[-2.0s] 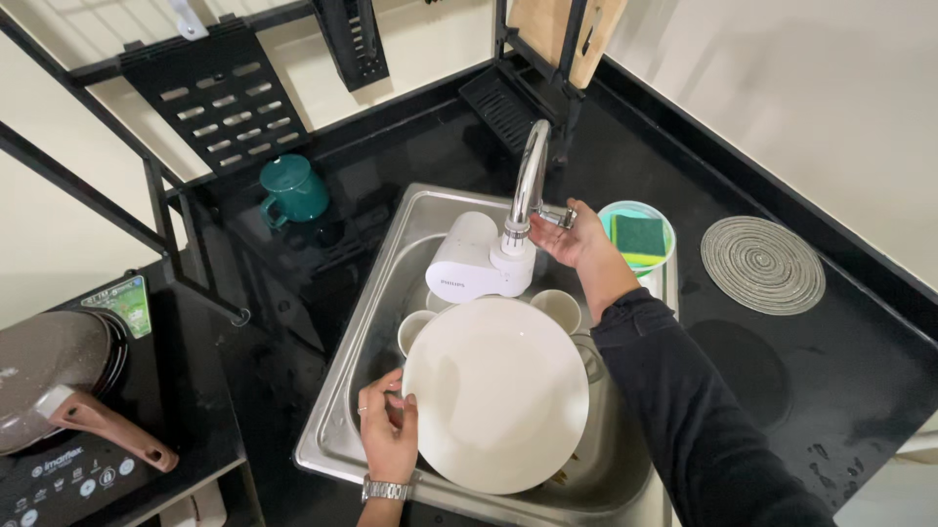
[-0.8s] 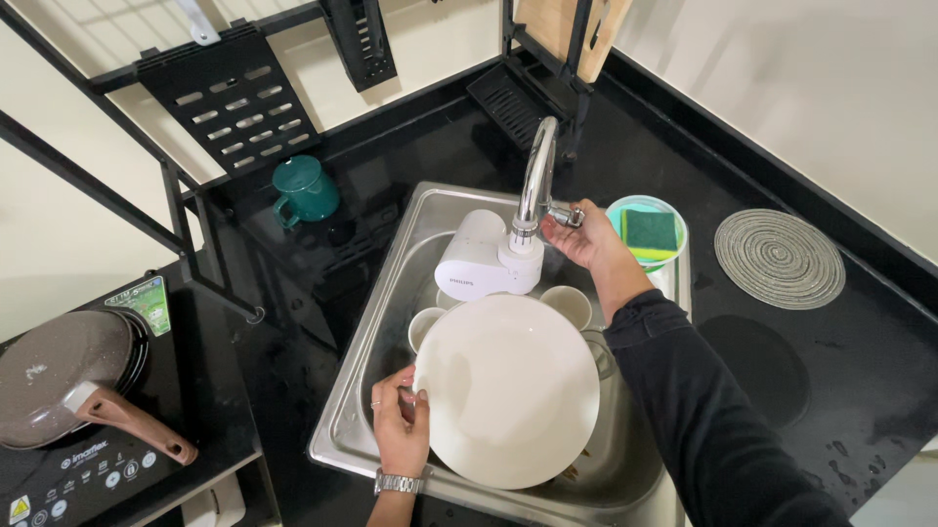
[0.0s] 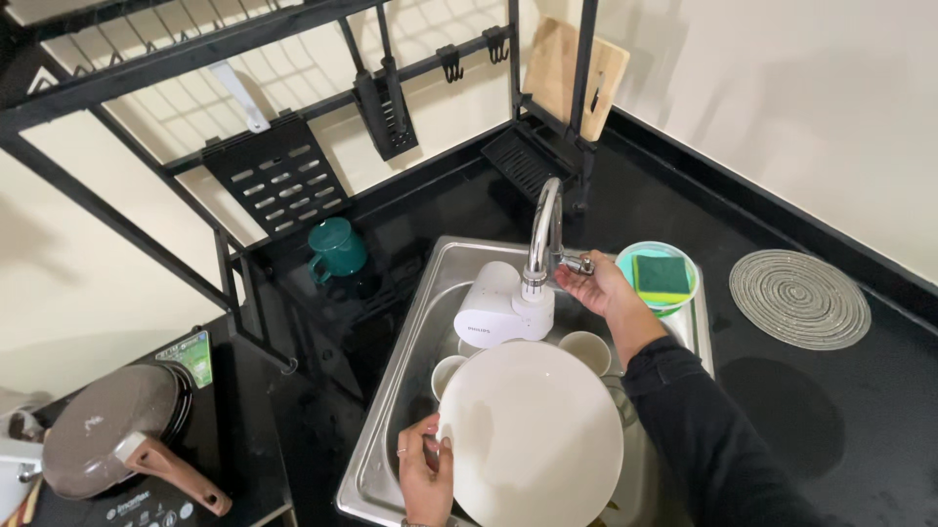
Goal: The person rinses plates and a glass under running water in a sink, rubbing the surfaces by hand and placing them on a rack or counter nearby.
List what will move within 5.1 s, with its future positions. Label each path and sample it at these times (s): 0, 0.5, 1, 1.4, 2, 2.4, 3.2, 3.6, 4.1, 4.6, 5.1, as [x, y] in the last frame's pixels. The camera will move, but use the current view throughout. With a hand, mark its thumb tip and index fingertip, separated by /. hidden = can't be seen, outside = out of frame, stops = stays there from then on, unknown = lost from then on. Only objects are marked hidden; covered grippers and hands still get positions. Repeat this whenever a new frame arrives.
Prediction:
chrome faucet handle: [577, 265] [576, 266] [582, 268] [582, 268] [581, 267] [578, 265] [567, 235] [570, 246] [574, 260] [579, 273] [579, 273]
left hand: [443, 442]/[438, 418] [444, 443]/[439, 417] [448, 445]/[442, 421] [447, 441]/[443, 417] [451, 445]/[449, 422] [452, 446]/[450, 422] [445, 412]/[440, 393] unknown
right hand: [583, 257]/[573, 260] [582, 258]/[575, 261] [551, 317]/[547, 314] [526, 333]/[517, 335] [592, 253]/[585, 264] [589, 259]/[584, 260] [585, 224]/[542, 255] unknown

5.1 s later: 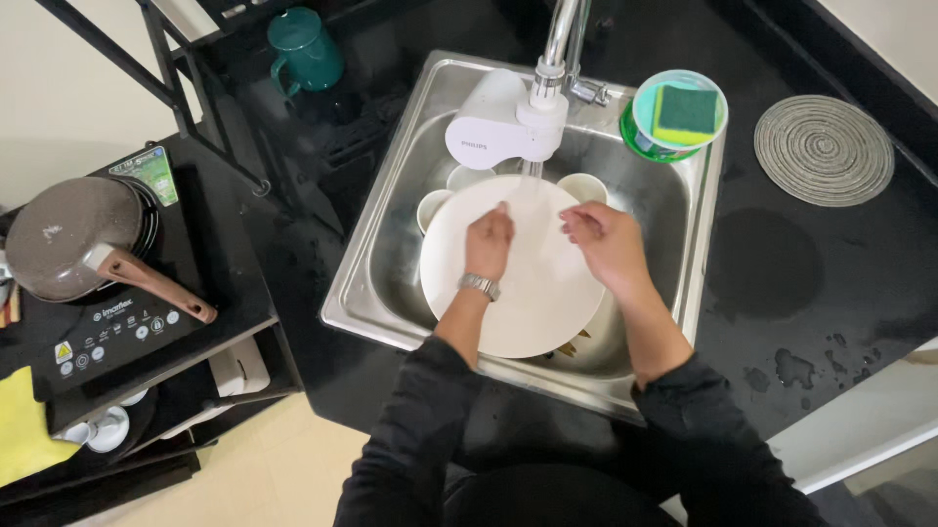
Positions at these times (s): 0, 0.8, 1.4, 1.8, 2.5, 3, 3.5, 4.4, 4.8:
white dinner plate: [516, 266] [516, 262] [552, 238] [535, 242] [651, 238] [582, 293] [507, 258] [514, 242] [499, 235]
left hand: [502, 206]/[512, 236] [444, 267]/[429, 261] [470, 236]/[462, 231] [463, 254]/[453, 249] [558, 250]/[546, 230] [520, 236]/[533, 226] [453, 247]/[449, 226] [461, 254]/[447, 240] [452, 258]/[437, 244]
right hand: [566, 217]/[563, 212] [598, 267]/[614, 257] [638, 230]/[650, 217] [532, 236]/[548, 192] [729, 192]/[733, 158] [692, 308]/[643, 298] [623, 263]/[577, 239] [469, 249]/[445, 219] [565, 226]/[580, 193]

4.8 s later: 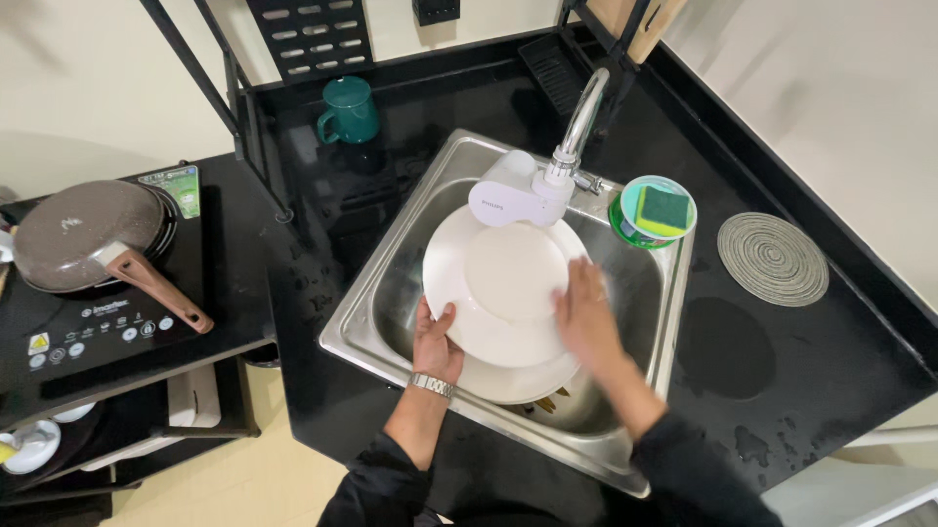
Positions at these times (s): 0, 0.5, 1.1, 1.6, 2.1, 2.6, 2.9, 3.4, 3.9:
white dinner plate: [507, 283] [543, 302] [623, 307] [631, 326] [542, 327] [527, 301] [520, 305] [581, 298] [598, 325]
left hand: [451, 304]/[438, 291] [472, 310]/[463, 293] [531, 305]/[527, 298] [484, 294]/[528, 322] [451, 328]/[461, 303] [466, 335]/[441, 296] [461, 340]/[439, 301] [515, 336]/[516, 318] [509, 337]/[508, 331]
right hand: [557, 290]/[572, 263] [545, 257]/[542, 234] [693, 277]/[699, 265] [650, 336]/[645, 305] [585, 383]/[563, 378] [516, 356]/[510, 313] [548, 299]/[553, 262] [619, 295]/[620, 270] [646, 316]/[644, 290]

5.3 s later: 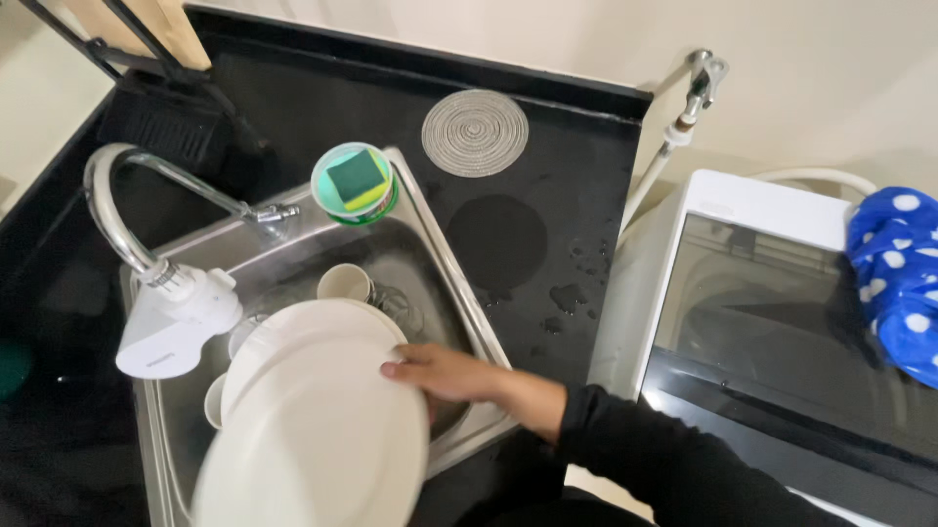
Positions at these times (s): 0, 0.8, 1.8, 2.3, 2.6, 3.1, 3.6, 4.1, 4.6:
white dinner plate: [315, 436] [494, 272] [513, 261] stops
chrome faucet handle: [277, 214] [277, 214] [277, 214] [277, 214] [277, 214] [293, 204] [307, 196] [319, 188] [320, 187]
right hand: [385, 367]/[383, 363] [561, 241]/[559, 224] [519, 261]/[524, 233] [391, 421]/[372, 389] [409, 402]/[408, 364] [408, 367]/[410, 341] [343, 223]/[328, 190] [333, 207]/[327, 181] [337, 199]/[322, 177]

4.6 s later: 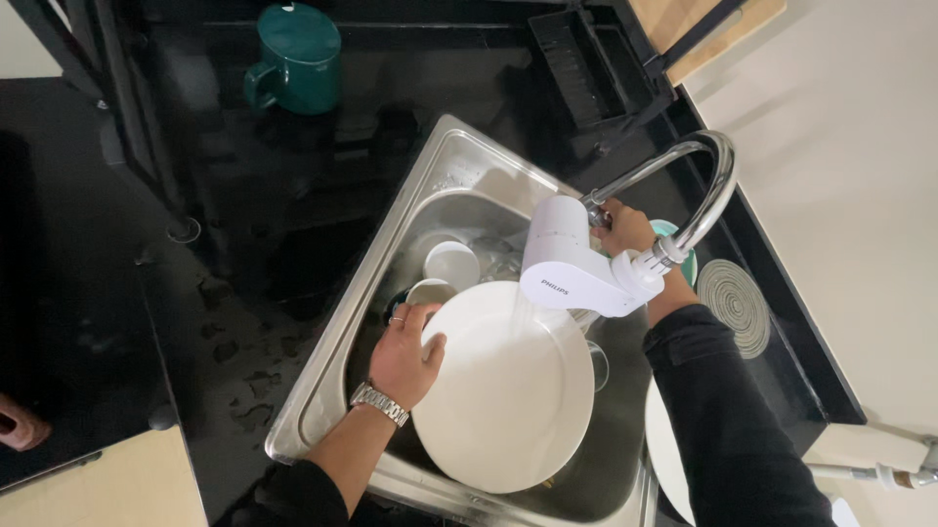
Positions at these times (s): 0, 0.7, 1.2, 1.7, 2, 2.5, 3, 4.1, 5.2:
white dinner plate: [503, 385] [503, 385] [503, 385] [503, 385] [503, 385] [503, 385] [517, 382] [581, 400] outside
left hand: [441, 339]/[440, 310] [443, 336]/[440, 308] [442, 337]/[438, 308] [448, 338]/[444, 302] [496, 372]/[505, 322] [542, 393]/[564, 351] [430, 354]/[399, 342] [473, 371]/[459, 347] [529, 389]/[521, 382]
right hand: [592, 231]/[599, 205] [597, 228]/[602, 210] [596, 223]/[600, 212] [605, 363]/[619, 337] [578, 436]/[594, 414] [563, 427]/[582, 404] [559, 408]/[569, 413] [557, 451]/[539, 402] [772, 505]/[763, 453]

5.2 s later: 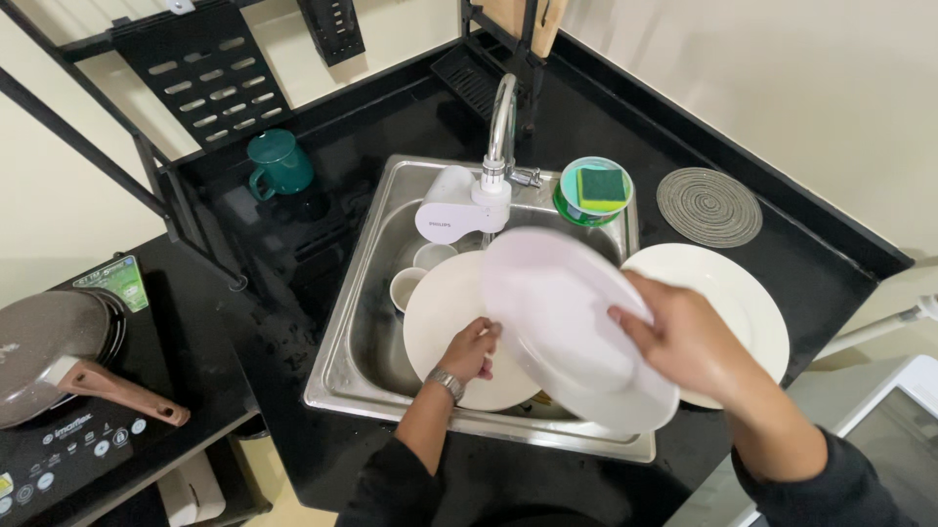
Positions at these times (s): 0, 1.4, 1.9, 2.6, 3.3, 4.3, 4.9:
white dinner plate: [577, 331] [491, 292] [475, 293] [483, 291] [491, 294] [612, 284] [681, 280]
left hand: [497, 328]/[498, 329] [412, 298]/[436, 309] [401, 312]/[418, 313] [406, 308]/[427, 310] [412, 311]/[437, 318] [494, 327]/[500, 323] [429, 336]/[434, 326]
right hand: [617, 316]/[603, 281] [458, 285]/[467, 242] [494, 277]/[498, 237] [511, 290]/[507, 251] [521, 305]/[523, 267] [669, 261]/[670, 251] [737, 309]/[727, 306]

